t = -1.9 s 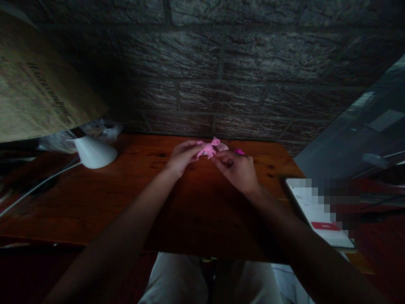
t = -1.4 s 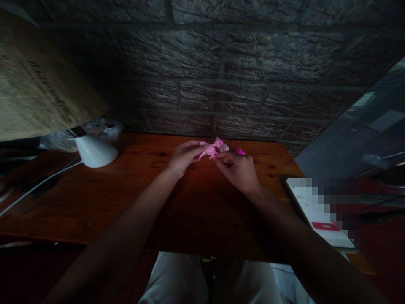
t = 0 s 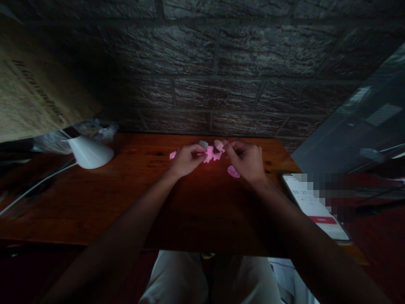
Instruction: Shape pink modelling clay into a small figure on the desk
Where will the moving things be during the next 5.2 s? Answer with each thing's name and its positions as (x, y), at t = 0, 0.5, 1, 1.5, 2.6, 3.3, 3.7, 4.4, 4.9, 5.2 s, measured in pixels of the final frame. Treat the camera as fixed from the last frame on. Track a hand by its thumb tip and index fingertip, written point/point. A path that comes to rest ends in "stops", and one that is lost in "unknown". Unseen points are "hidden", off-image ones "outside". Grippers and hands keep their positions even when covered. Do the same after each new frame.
left hand: (206, 156)/(208, 155) (206, 155)/(204, 157) (204, 155)/(207, 150) (204, 153)/(204, 147) (205, 147)/(206, 140) (206, 153)/(204, 139) (207, 153)/(205, 142) (207, 153)/(205, 144) (208, 156)/(207, 150) (210, 158)/(210, 149)
right hand: (224, 143)/(225, 157) (223, 145)/(223, 156) (223, 145)/(222, 156) (223, 148)/(221, 148) (216, 154)/(217, 151) (216, 155)/(216, 150) (216, 159)/(216, 152) (215, 159)/(217, 152) (217, 161)/(216, 155) (218, 161)/(216, 158)

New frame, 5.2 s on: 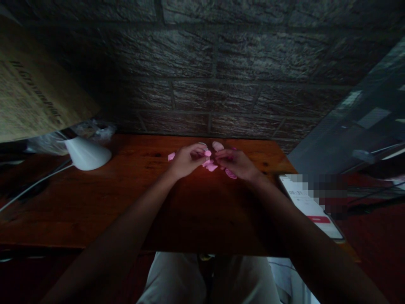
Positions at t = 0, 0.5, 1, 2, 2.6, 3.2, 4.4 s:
pink clay figure: (209, 161) (213, 162) (213, 163) (212, 163) (213, 163) (214, 163) (206, 151)
left hand: (209, 159)/(208, 150) (211, 160)/(212, 152) (213, 160)/(213, 151) (211, 156)/(210, 138) (213, 159)/(214, 142) (213, 162)/(216, 150) (202, 145)/(205, 143)
right hand: (216, 162)/(214, 159) (216, 161)/(215, 160) (216, 158)/(213, 158) (222, 154)/(217, 154) (221, 155)/(216, 155) (222, 156)/(216, 156) (213, 159)/(210, 155)

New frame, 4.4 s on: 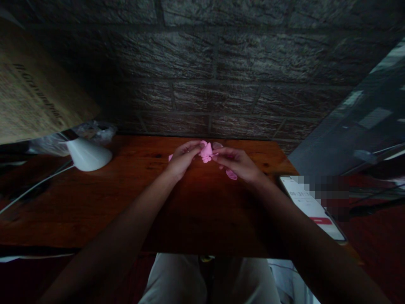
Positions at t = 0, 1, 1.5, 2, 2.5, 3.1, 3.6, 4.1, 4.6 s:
pink clay figure: (206, 152) (209, 154) (211, 155) (214, 157) (220, 162) stops
left hand: (203, 146)/(205, 144) (207, 151)/(205, 144) (209, 157)/(205, 143) (211, 160)/(210, 146) (216, 166)/(216, 150) stops
right hand: (214, 160)/(210, 156) (215, 155)/(212, 156) (220, 149)/(217, 148) (228, 140)/(228, 143) (223, 145)/(221, 146) stops

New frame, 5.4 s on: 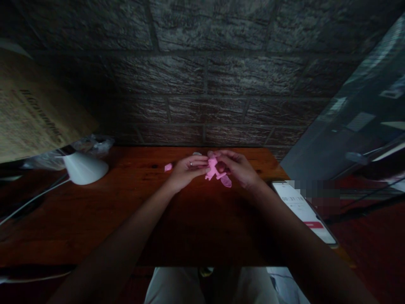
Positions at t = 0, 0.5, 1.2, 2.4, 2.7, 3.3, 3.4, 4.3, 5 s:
pink clay figure: (213, 168) (209, 161) (205, 158) (204, 158) (201, 158) (201, 163) (202, 163) (197, 154) (208, 166)
left hand: (210, 171)/(210, 160) (207, 165)/(204, 154) (204, 161)/(202, 152) (205, 163)/(201, 151) (204, 164)/(199, 153) (204, 169)/(200, 156) (202, 168)/(199, 155) (193, 155)/(190, 150) (204, 169)/(203, 153)
right hand: (215, 155)/(213, 156) (217, 153)/(215, 157) (212, 164)/(210, 160) (212, 163)/(212, 158) (214, 161)/(212, 157) (215, 163)/(213, 161) (215, 162)/(213, 161) (211, 165)/(209, 160) (212, 165)/(209, 162)

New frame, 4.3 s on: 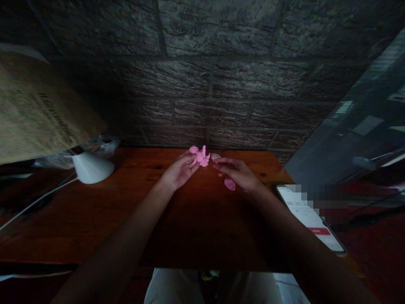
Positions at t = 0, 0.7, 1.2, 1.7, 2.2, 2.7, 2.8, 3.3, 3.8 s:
pink clay figure: (201, 156) (211, 168) (211, 173) stops
left hand: (197, 157)/(194, 151) (208, 171)/(207, 155) (210, 177)/(209, 160) (211, 179)/(210, 163) stops

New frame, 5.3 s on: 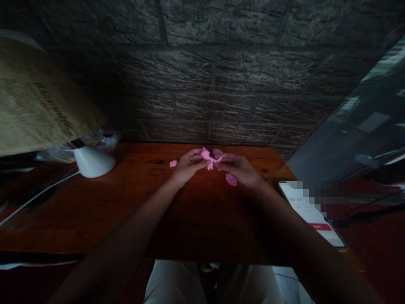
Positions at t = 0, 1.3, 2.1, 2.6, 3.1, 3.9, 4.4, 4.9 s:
left hand: (211, 163)/(207, 152) (207, 156)/(208, 149) (210, 158)/(212, 152) (210, 159)/(210, 155) (213, 164)/(212, 154) (214, 165)/(212, 155) (214, 164)/(212, 155) (214, 166)/(213, 158)
right hand: (215, 167)/(213, 162) (216, 161)/(212, 159) (216, 162)/(215, 159) (217, 160)/(216, 158) (217, 159)/(216, 157) (217, 162)/(215, 159) (217, 161)/(215, 158) (219, 166)/(216, 163)

